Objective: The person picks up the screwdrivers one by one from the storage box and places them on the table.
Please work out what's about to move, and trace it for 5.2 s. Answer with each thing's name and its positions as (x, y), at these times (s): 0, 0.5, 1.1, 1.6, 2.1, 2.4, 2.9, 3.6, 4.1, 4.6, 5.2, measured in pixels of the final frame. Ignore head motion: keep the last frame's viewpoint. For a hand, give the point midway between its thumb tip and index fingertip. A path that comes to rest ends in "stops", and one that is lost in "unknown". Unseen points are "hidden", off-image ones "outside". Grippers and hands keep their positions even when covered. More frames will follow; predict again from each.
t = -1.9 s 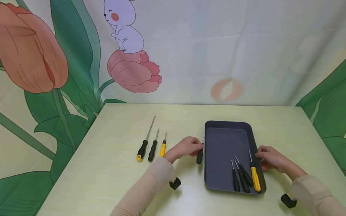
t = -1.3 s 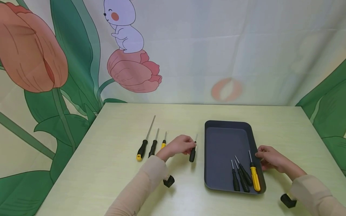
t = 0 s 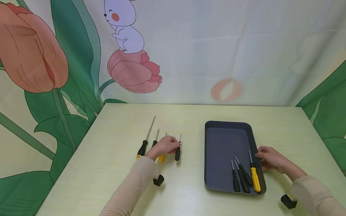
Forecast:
small black screwdriver: (178, 150) (175, 151) (173, 152) (172, 153) stops
left hand: (175, 142) (171, 143) (169, 144) (167, 145) (167, 146) (168, 145) (168, 145) (168, 141) (173, 142) (178, 143) (186, 145)

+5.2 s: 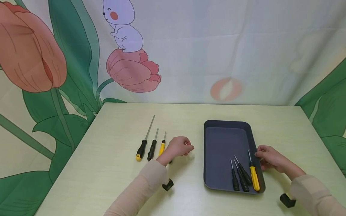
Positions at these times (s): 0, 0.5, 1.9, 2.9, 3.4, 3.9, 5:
left hand: (186, 144) (193, 146) (214, 158) (221, 166) stops

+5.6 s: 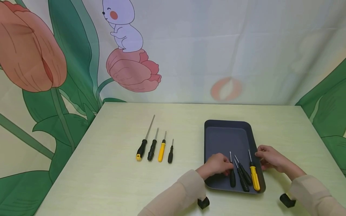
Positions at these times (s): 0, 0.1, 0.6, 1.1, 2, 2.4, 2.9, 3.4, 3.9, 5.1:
small black screwdriver: (232, 173) (231, 172) (228, 165) (224, 158) (210, 150) (204, 147) (197, 146) (192, 147) (188, 147) (181, 151)
left hand: (221, 163) (221, 161) (218, 154) (215, 150) (203, 141) (198, 139) (192, 139) (187, 140) (184, 140) (176, 144)

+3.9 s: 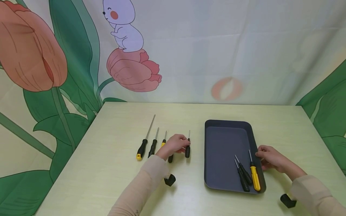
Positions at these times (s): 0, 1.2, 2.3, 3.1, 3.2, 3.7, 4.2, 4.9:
small black screwdriver: (188, 147) (181, 151) (181, 153) stops
left hand: (184, 140) (177, 144) (176, 146) (175, 146) (175, 146) (178, 142) (183, 142) (191, 142)

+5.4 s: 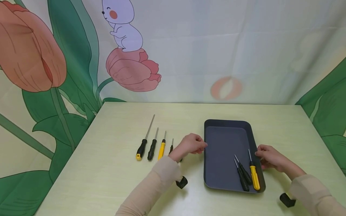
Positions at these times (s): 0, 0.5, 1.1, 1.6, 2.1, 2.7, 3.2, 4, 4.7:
left hand: (198, 142) (204, 145) (212, 151) (216, 155) (221, 161) (225, 165) (227, 168) stops

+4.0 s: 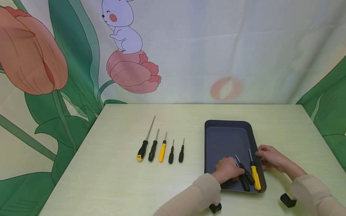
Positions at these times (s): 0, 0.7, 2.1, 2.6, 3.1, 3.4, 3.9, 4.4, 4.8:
black screwdriver with thick ribbed handle: (243, 179) (242, 179) (237, 173) (232, 163) (225, 157) (220, 153) (213, 149) (207, 147) (202, 146)
left hand: (229, 167) (230, 167) (225, 162) (221, 154) (216, 149) (211, 145) (205, 141) (200, 138) (196, 138)

